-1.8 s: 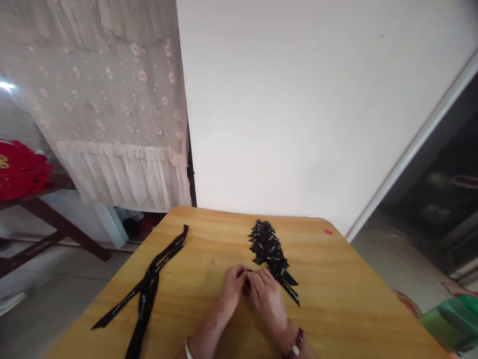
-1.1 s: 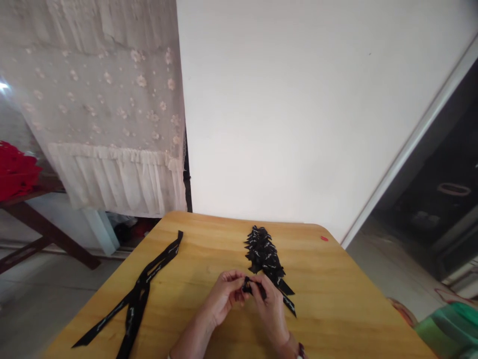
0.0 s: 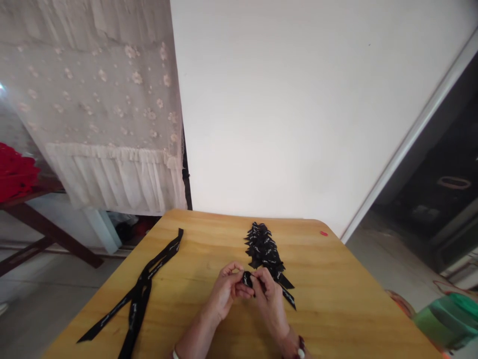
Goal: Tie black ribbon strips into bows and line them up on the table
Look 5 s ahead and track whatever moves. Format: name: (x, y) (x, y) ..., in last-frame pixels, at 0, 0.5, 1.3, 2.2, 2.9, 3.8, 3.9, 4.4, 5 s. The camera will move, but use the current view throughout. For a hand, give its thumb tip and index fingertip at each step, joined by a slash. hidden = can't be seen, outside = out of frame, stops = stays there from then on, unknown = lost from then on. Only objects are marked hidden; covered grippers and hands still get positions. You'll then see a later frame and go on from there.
black ribbon bow with white lettering: (249, 279) (248, 279) (249, 279) (249, 277) (247, 274) (250, 274) stops
right hand: (254, 278)/(251, 282) (254, 278)/(252, 282) (255, 281)/(249, 286) (254, 281)/(251, 279) (254, 278)/(252, 279) (254, 268)/(259, 275) (256, 268)/(260, 274) (260, 264)/(259, 275) (254, 269)/(256, 278)

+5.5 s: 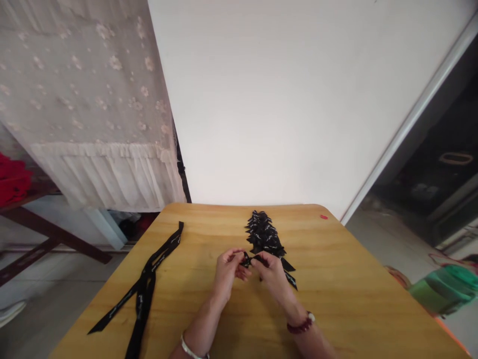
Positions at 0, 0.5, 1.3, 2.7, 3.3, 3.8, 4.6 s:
black ribbon bow with white lettering: (248, 261) (256, 260) (250, 258) (252, 264) (255, 270) (259, 278) (250, 268)
left hand: (245, 252)/(244, 252) (253, 263)/(249, 264) (252, 261)/(252, 261) (251, 259)/(246, 260) (258, 270)/(259, 269) (260, 272)/(260, 277) (248, 255)/(249, 263)

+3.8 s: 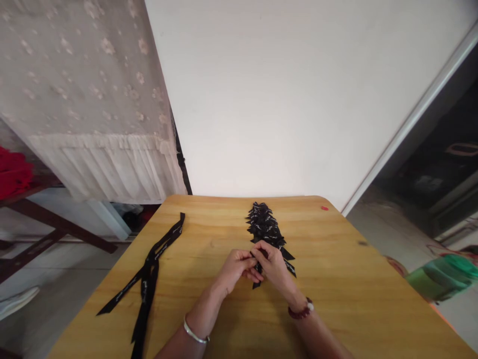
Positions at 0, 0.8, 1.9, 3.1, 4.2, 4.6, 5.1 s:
black ribbon bow with white lettering: (258, 265) (250, 256) (256, 256) (254, 254) (251, 251) (250, 252) (254, 255)
left hand: (260, 260)/(260, 265) (248, 244)/(249, 252) (257, 256)/(252, 247) (248, 244)/(248, 247) (246, 245)/(245, 242) (249, 249)/(246, 251) (253, 253)/(248, 252)

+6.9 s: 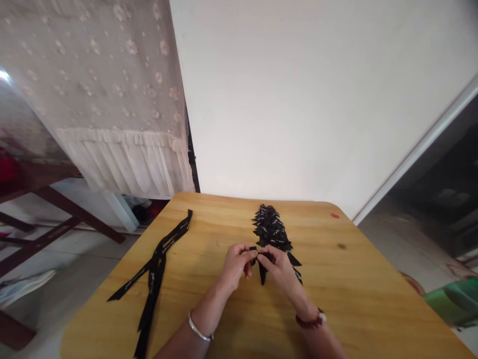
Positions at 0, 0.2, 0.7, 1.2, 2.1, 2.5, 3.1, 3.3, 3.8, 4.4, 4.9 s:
black ribbon bow with white lettering: (260, 257) (262, 253) (262, 252) (261, 254) (259, 254) (264, 266) (264, 265) (263, 260) (255, 249) (256, 251) (254, 254)
left hand: (257, 249)/(254, 256) (252, 243)/(254, 249) (258, 252)/(257, 252) (260, 253)/(255, 254) (256, 250)/(254, 248) (264, 263)/(268, 261) (265, 260)/(266, 264) (263, 256)/(262, 258) (252, 244)/(247, 245) (256, 247)/(257, 247) (254, 244)/(255, 249)
right hand: (259, 253)/(261, 260) (262, 250)/(264, 257) (264, 249)/(265, 255) (264, 246)/(265, 258) (266, 248)/(264, 253) (262, 253)/(264, 258) (262, 251)/(264, 258) (266, 246)/(265, 254) (266, 246)/(263, 256) (260, 252)/(262, 257) (258, 255)/(263, 264)

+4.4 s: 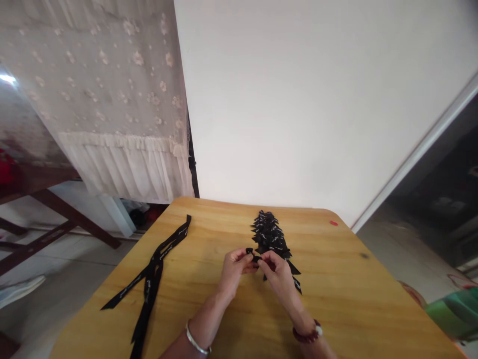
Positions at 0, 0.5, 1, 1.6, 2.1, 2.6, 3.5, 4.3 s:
black ribbon bow with white lettering: (255, 258) (253, 261) (249, 264) (261, 271) (263, 276) (262, 272) (252, 266) (262, 268)
left hand: (255, 254)/(256, 254) (253, 251)/(254, 256) (249, 249)/(248, 261) (265, 268)/(266, 272) (266, 269)/(267, 278) (264, 265)/(266, 273) (254, 253)/(253, 263) (261, 264)/(263, 269)
right hand: (259, 259)/(261, 264) (257, 262)/(262, 272) (254, 266)/(260, 277) (261, 258)/(260, 264) (262, 260)/(263, 269) (265, 256)/(264, 265) (257, 263)/(260, 274) (266, 253)/(264, 265)

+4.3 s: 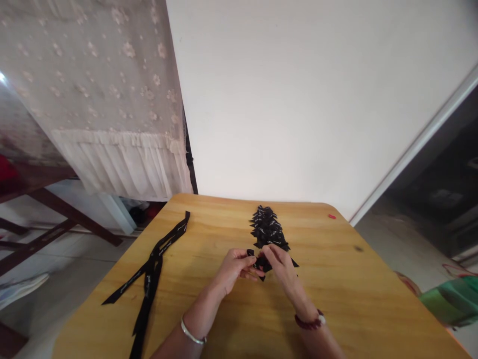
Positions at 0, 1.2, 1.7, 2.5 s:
left hand: (259, 259)/(261, 263) (260, 258)/(257, 247) (256, 253)/(254, 251) (256, 253)/(253, 256)
right hand: (263, 247)/(262, 259) (272, 242)/(263, 252) (259, 251)/(261, 258) (256, 255)/(259, 261)

